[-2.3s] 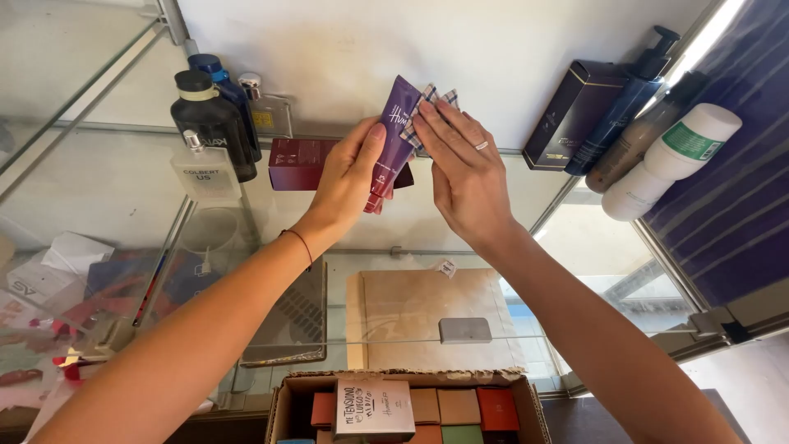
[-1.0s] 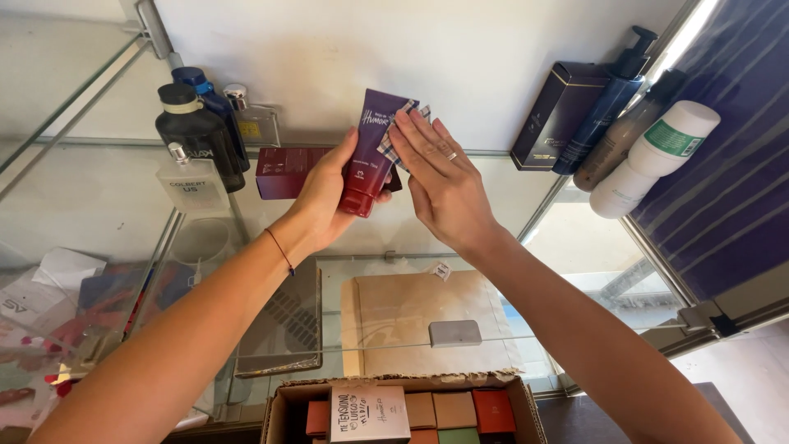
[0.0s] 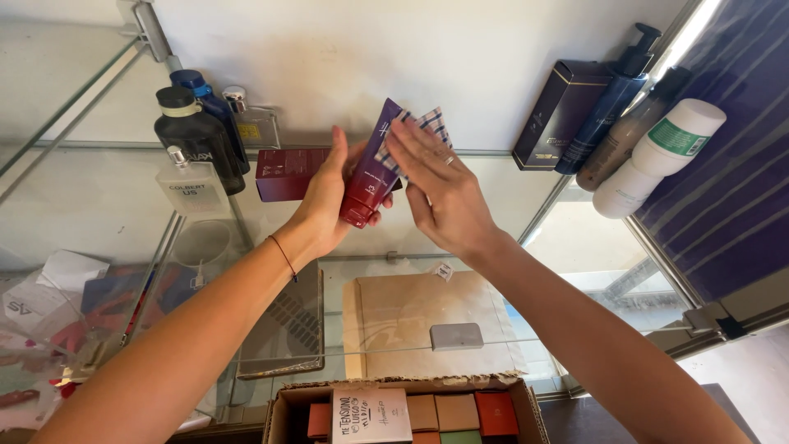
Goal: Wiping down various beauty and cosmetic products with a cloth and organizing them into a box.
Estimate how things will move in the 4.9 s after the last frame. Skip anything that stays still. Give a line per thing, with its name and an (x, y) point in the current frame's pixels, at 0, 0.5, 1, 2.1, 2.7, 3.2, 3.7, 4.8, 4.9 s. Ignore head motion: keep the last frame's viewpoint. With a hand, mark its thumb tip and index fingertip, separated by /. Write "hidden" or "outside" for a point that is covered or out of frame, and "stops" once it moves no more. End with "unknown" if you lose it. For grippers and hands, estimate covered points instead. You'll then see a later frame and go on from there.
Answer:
purple tube with red cap: (375, 164) (367, 149) (361, 137) (378, 144) (371, 145) (383, 151) (390, 159) (391, 161) (390, 140)
plaid cloth: (415, 133) (415, 130) (379, 165) (395, 159) (382, 187) (411, 155) (426, 134) (406, 147) (389, 163)
left hand: (334, 126)/(392, 147) (299, 115)/(371, 139) (297, 127)/(357, 128) (357, 140)/(373, 136) (358, 135)/(376, 120) (362, 124)/(386, 132) (376, 145)/(396, 140) (364, 149)/(387, 140) (352, 139)/(378, 129)
right hand: (419, 171)/(384, 140) (421, 164)/(385, 141) (373, 209)/(334, 196) (393, 200)/(348, 183) (370, 238)/(332, 223) (403, 192)/(371, 170) (431, 171)/(401, 133) (392, 195)/(362, 170) (380, 211)/(348, 193)

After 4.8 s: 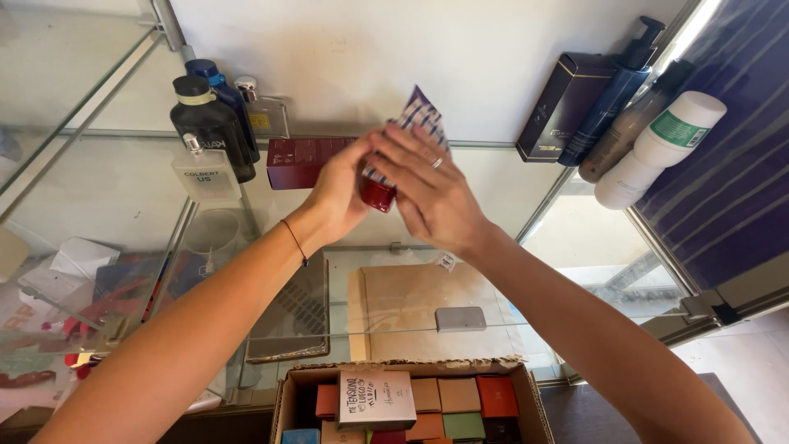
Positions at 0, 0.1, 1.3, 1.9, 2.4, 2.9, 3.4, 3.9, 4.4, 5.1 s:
purple tube with red cap: (397, 150) (396, 130) (345, 113) (365, 122) (419, 179) (414, 172) (396, 121) (435, 122) (445, 117) (462, 107)
plaid cloth: (413, 136) (397, 151) (406, 132) (420, 170) (434, 214) (442, 202) (429, 226) stops
maroon and white 'Mi Beso' carton: (313, 162) (313, 162) (313, 162) (313, 162) (313, 162) (313, 162) (313, 162) (313, 162) (345, 158) (354, 151)
left hand: (371, 138)/(393, 131) (360, 129)/(385, 119) (362, 109)/(346, 109) (410, 152)/(369, 105) (424, 191)/(439, 141) (424, 195)/(428, 136) (396, 145)/(382, 88) (385, 178)/(354, 101) (370, 182)/(358, 130) (382, 173)/(391, 117)
right hand: (399, 183)/(369, 159) (387, 198)/(356, 180) (403, 169)/(376, 145) (426, 141)/(404, 151) (422, 161)/(411, 184) (414, 155)/(420, 192) (448, 136)/(409, 136) (475, 113)/(462, 111) (491, 109)/(477, 99) (512, 104)/(498, 89)

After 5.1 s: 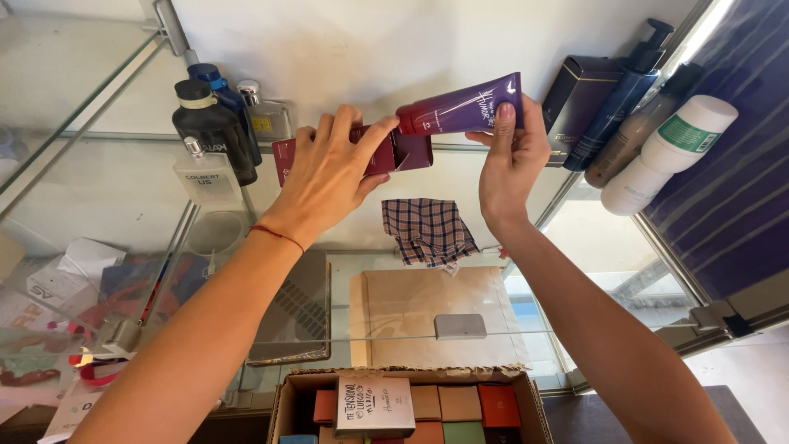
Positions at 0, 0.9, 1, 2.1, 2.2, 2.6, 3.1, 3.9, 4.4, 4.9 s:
plaid cloth: (429, 231) (429, 231) (429, 231) (429, 231) (429, 231) (429, 231) (429, 231) (425, 234) (465, 150) (441, 121)
maroon and white 'Mi Beso' carton: (343, 154) (336, 156) (335, 157) (344, 172) (340, 164) (338, 159) (341, 152) (335, 133) (384, 144) (382, 151)
left hand: (382, 176)/(390, 120) (387, 168)/(387, 124) (390, 172)/(391, 122) (403, 192)/(413, 139) (402, 183)/(408, 131) (401, 175)/(402, 127) (395, 165)/(385, 111) (375, 125)/(343, 82) (413, 165)/(386, 127) (406, 175)/(393, 127)
right hand: (513, 107)/(499, 92) (519, 106)/(499, 92) (510, 106)/(489, 94) (403, 179)/(399, 177) (416, 152)/(408, 156) (412, 155)/(422, 107) (409, 150)/(401, 121) (390, 242)/(408, 204) (464, 109)/(472, 133) (440, 139)/(435, 123)

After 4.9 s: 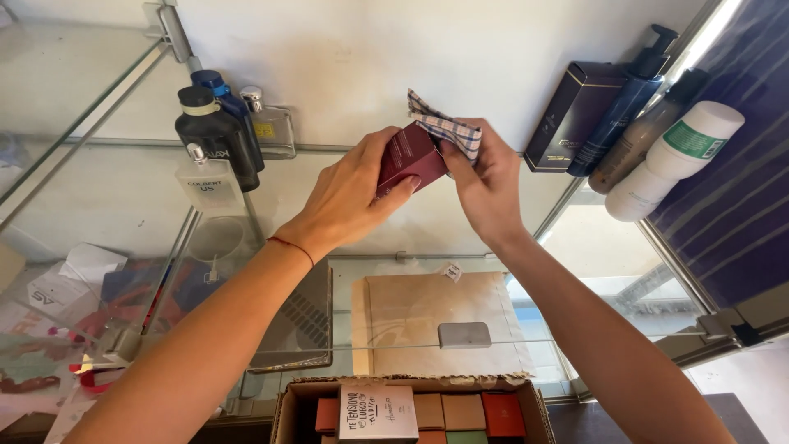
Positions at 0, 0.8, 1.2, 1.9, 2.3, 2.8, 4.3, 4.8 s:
plaid cloth: (446, 128) (403, 134) (367, 184) (369, 214) (358, 203) (403, 139) (434, 118) (434, 165)
maroon and white 'Mi Beso' carton: (394, 165) (377, 165) (360, 145) (325, 139) (353, 142) (388, 201) (399, 184) (391, 153)
left hand: (411, 181)/(398, 134) (375, 141)/(378, 109) (351, 111)/(359, 109) (295, 95)/(324, 117) (316, 99)/(368, 116) (373, 140)/(408, 173) (413, 165)/(404, 157) (410, 160)/(376, 115)
right hand: (445, 145)/(440, 129) (421, 166)/(398, 128) (382, 218)/(346, 197) (391, 239)/(361, 228) (379, 243)/(338, 214) (397, 190)/(380, 143) (437, 152)/(434, 94) (437, 149)/(406, 175)

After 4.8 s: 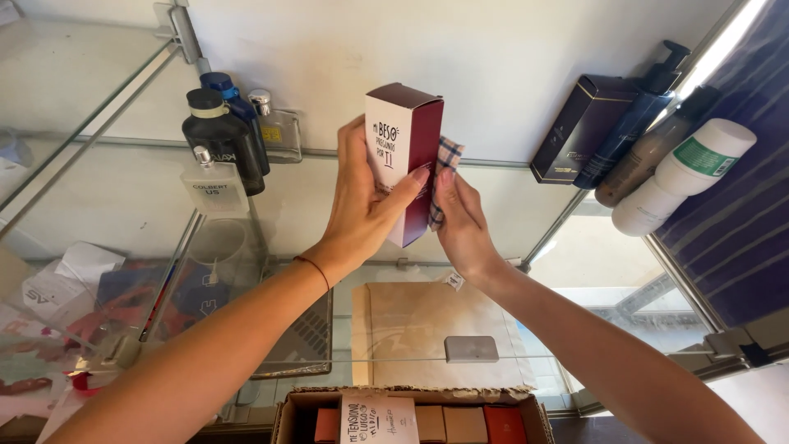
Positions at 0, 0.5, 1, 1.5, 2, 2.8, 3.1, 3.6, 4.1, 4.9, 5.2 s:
plaid cloth: (445, 176) (407, 244) (418, 240) (414, 286) stops
maroon and white 'Mi Beso' carton: (403, 164) (412, 157) (408, 150) (357, 118) (419, 147) (575, 166) (588, 157) (590, 157) (600, 157) (597, 154) (593, 153)
left hand: (423, 171)/(389, 125) (436, 203)/(393, 127) (433, 190)/(388, 115) (401, 149)/(330, 88) (429, 185)/(394, 118) (412, 175)/(403, 132) stops
right hand: (450, 161)/(417, 186) (416, 184)/(387, 199) (405, 184)/(391, 206) (382, 225)/(394, 162) (412, 207)/(424, 169) (561, 210)/(581, 179) (580, 202)/(620, 164) (551, 188)/(665, 133) (556, 176)/(659, 131) (561, 191)/(648, 136) (569, 129)/(634, 98)

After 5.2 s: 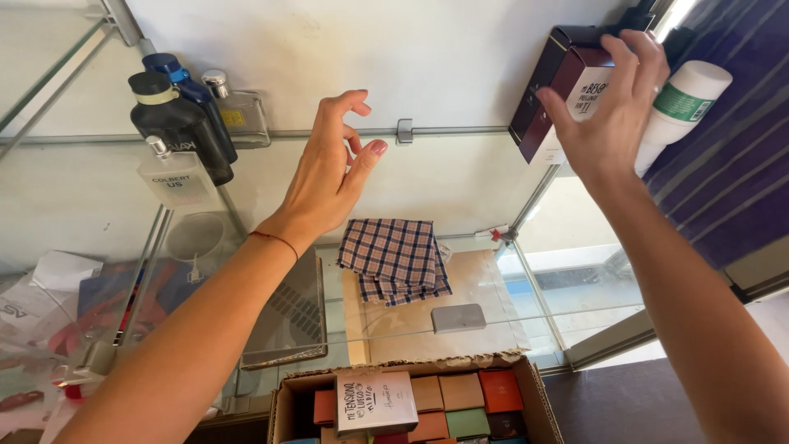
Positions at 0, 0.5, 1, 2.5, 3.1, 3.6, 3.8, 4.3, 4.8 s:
plaid cloth: (393, 259) (393, 259) (393, 259) (393, 259) (391, 259) (416, 119) (383, 150) (357, 167) (370, 159)
small green box with pale 'Me Tensiono' front: (376, 402) (376, 402) (376, 402) (404, 167) (348, 136) (356, 159) (365, 172) (363, 171) (358, 167)
left hand: (380, 144)/(367, 101) (382, 143)/(369, 97) (408, 172)/(404, 135) (336, 139)/(402, 156) (359, 139)/(348, 140) (371, 145)/(371, 133) (321, 114)/(393, 138) (321, 116)/(383, 139) (318, 117)/(376, 137)
right hand: (541, 82)/(604, 42) (537, 81)/(581, 43) (448, 372)/(444, 367) (425, 140)/(430, 117) (382, 261)/(402, 234) (410, 124)/(423, 113) (382, 163)/(372, 157) (362, 212)/(326, 187) (391, 186)/(356, 162)

